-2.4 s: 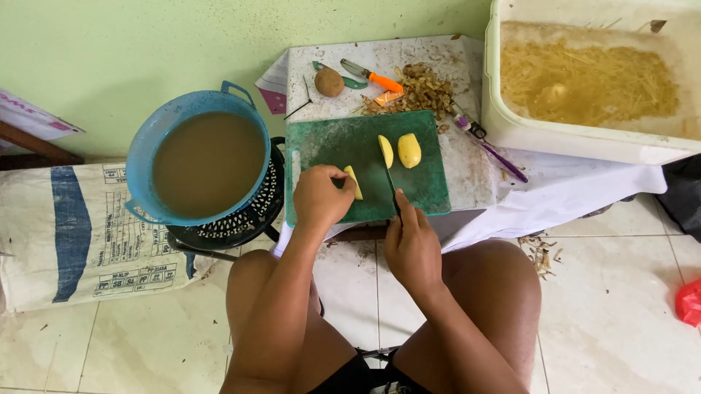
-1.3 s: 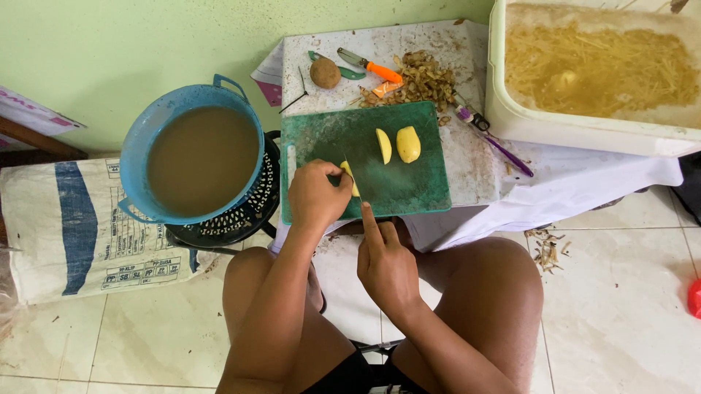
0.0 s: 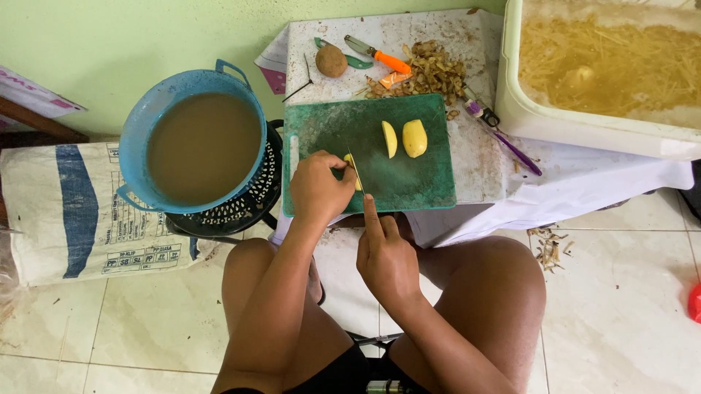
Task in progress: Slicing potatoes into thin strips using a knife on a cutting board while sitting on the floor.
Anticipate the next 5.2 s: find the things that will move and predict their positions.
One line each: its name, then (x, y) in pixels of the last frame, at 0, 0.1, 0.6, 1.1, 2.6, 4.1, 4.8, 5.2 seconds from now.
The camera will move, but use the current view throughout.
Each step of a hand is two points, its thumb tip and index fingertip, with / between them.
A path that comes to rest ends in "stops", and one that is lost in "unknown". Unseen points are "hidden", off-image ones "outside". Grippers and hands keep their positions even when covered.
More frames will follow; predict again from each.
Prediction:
black-handled kitchen knife: (366, 193) (366, 193) (366, 196) (366, 197) (363, 195) (383, 206) (399, 213) (368, 207)
right hand: (374, 231)/(367, 195) (374, 232)/(367, 196) (374, 234)/(367, 199) (374, 237)/(368, 200) (370, 232)/(364, 195) (392, 237)/(389, 206) (408, 244)/(407, 214) (377, 239)/(369, 207)

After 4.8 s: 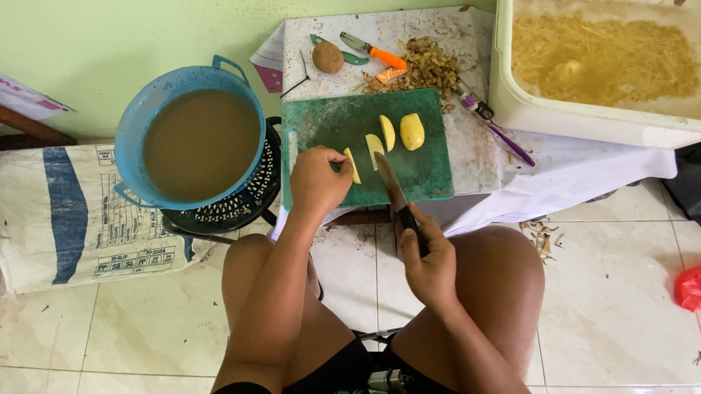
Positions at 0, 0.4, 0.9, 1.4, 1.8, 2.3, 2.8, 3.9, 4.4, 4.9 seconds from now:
black-handled kitchen knife: (400, 204) (369, 199) (368, 200) (366, 197) (364, 189) (362, 187) (361, 181) (376, 219) (398, 205) (420, 207)
right hand: (409, 234)/(407, 205) (379, 230)/(370, 198) (375, 232)/(368, 198) (373, 231)/(368, 194) (372, 226)/(367, 189) (372, 225)/(367, 189) (371, 220)/(367, 183) (390, 263)/(388, 228) (409, 232)/(407, 204) (429, 239)/(431, 210)

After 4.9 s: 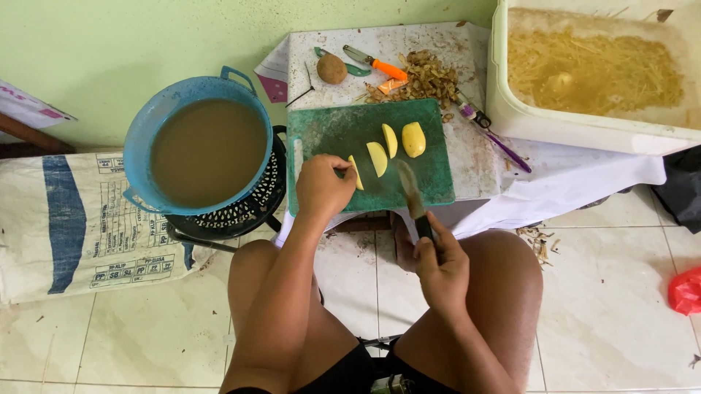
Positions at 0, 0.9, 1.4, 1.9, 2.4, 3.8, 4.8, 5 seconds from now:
black-handled kitchen knife: (418, 212) (367, 204) (368, 202) (366, 198) (363, 191) (384, 214) (400, 209) (374, 209)
right hand: (428, 243)/(429, 215) (376, 239)/(370, 203) (375, 239)/(369, 201) (374, 235)/(369, 197) (371, 228)/(366, 190) (396, 258)/(396, 223) (403, 241)/(406, 208) (382, 243)/(377, 207)

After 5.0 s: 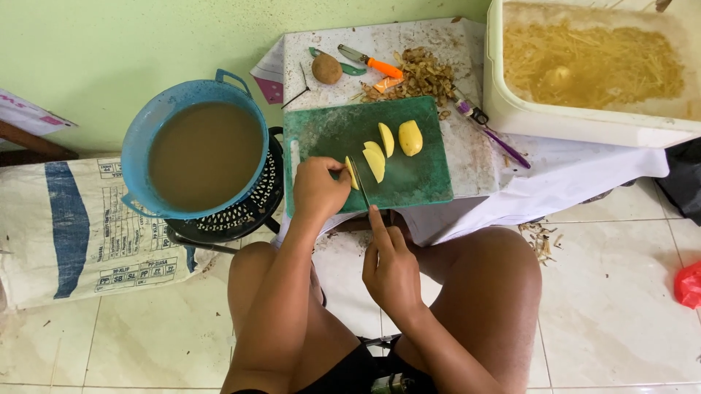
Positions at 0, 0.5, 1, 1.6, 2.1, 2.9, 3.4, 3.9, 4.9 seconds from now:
black-handled kitchen knife: (369, 208) (365, 207) (365, 206) (364, 204) (362, 198) (361, 193) (362, 193) (368, 214) (412, 211)
right hand: (378, 242)/(372, 207) (374, 241)/(367, 205) (374, 244)/(367, 206) (374, 241)/(367, 204) (372, 238)/(367, 199) (370, 229)/(366, 191) (370, 230)/(366, 193) (377, 258)/(377, 218) (426, 239)/(420, 209)

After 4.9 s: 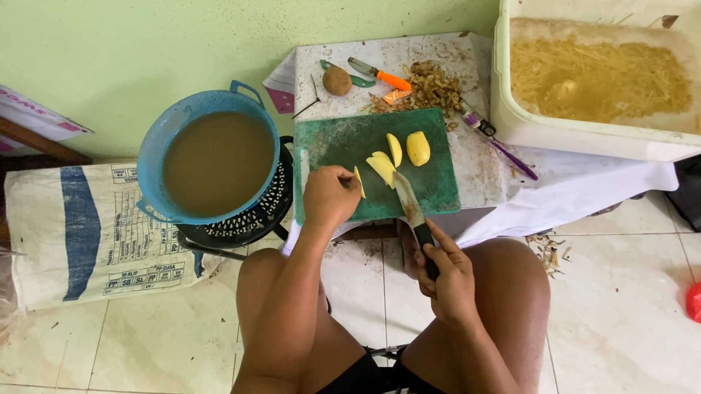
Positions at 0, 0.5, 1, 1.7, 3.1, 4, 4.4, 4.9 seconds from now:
black-handled kitchen knife: (416, 220) (387, 216) (371, 216) (371, 213) (371, 218) (419, 251) (442, 228) (435, 228)
peeled potato piece: (359, 183) (359, 182) (360, 182) (360, 182) (360, 181) (363, 187) (367, 171) (365, 163)
left hand: (353, 184)/(353, 184) (352, 185)/(353, 180) (353, 184)/(351, 185) (353, 187)/(353, 183) (354, 185)/(354, 181) (350, 193)/(370, 174) (359, 179)/(362, 172) (356, 159)/(355, 157)
right hand: (430, 248)/(424, 219) (394, 249)/(391, 214) (374, 255)/(378, 216) (378, 252)/(374, 213) (380, 258)/(377, 218) (434, 288)/(428, 250) (450, 266)/(451, 231) (445, 266)/(445, 231)

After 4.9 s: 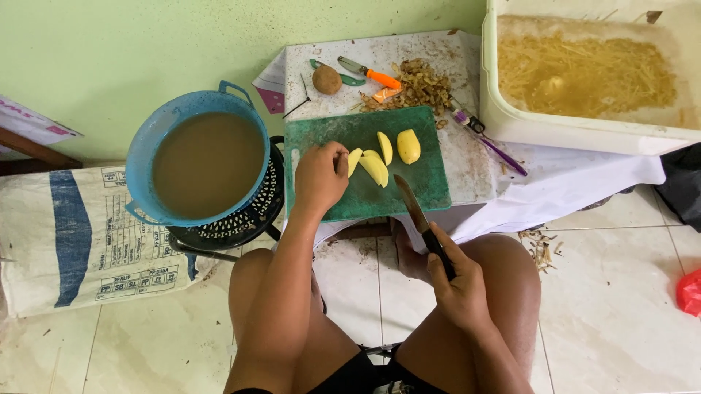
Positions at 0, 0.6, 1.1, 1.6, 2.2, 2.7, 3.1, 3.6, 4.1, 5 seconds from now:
black-handled kitchen knife: (422, 224) (422, 225) (420, 226) (418, 227) (415, 228) (409, 234) (401, 222) (411, 177) (380, 182) (381, 193)
peeled potato piece: (353, 162) (348, 164) (347, 164) (350, 158) (358, 150) (348, 149) (339, 149) (328, 149) (330, 173) (349, 184)
thin potato slices: (373, 167) (373, 167) (373, 167) (373, 167) (373, 167) (373, 167) (373, 167) (373, 167) (351, 150) (362, 142)
left hand: (344, 158)/(343, 156) (322, 138)/(322, 149) (347, 174)/(346, 162) (347, 165)/(348, 157) (349, 153)/(367, 135) (376, 146)/(386, 143) (381, 144)/(385, 144) (319, 146)/(331, 142) (322, 168)/(331, 165) (343, 190)/(343, 183)
right hand: (431, 262)/(431, 227) (431, 261)/(430, 228) (430, 263)/(429, 229) (428, 262)/(428, 230) (426, 263)/(424, 229) (421, 267)/(417, 236) (419, 243)/(414, 223) (435, 190)/(427, 176) (398, 193)/(392, 178) (394, 215)/(393, 195)

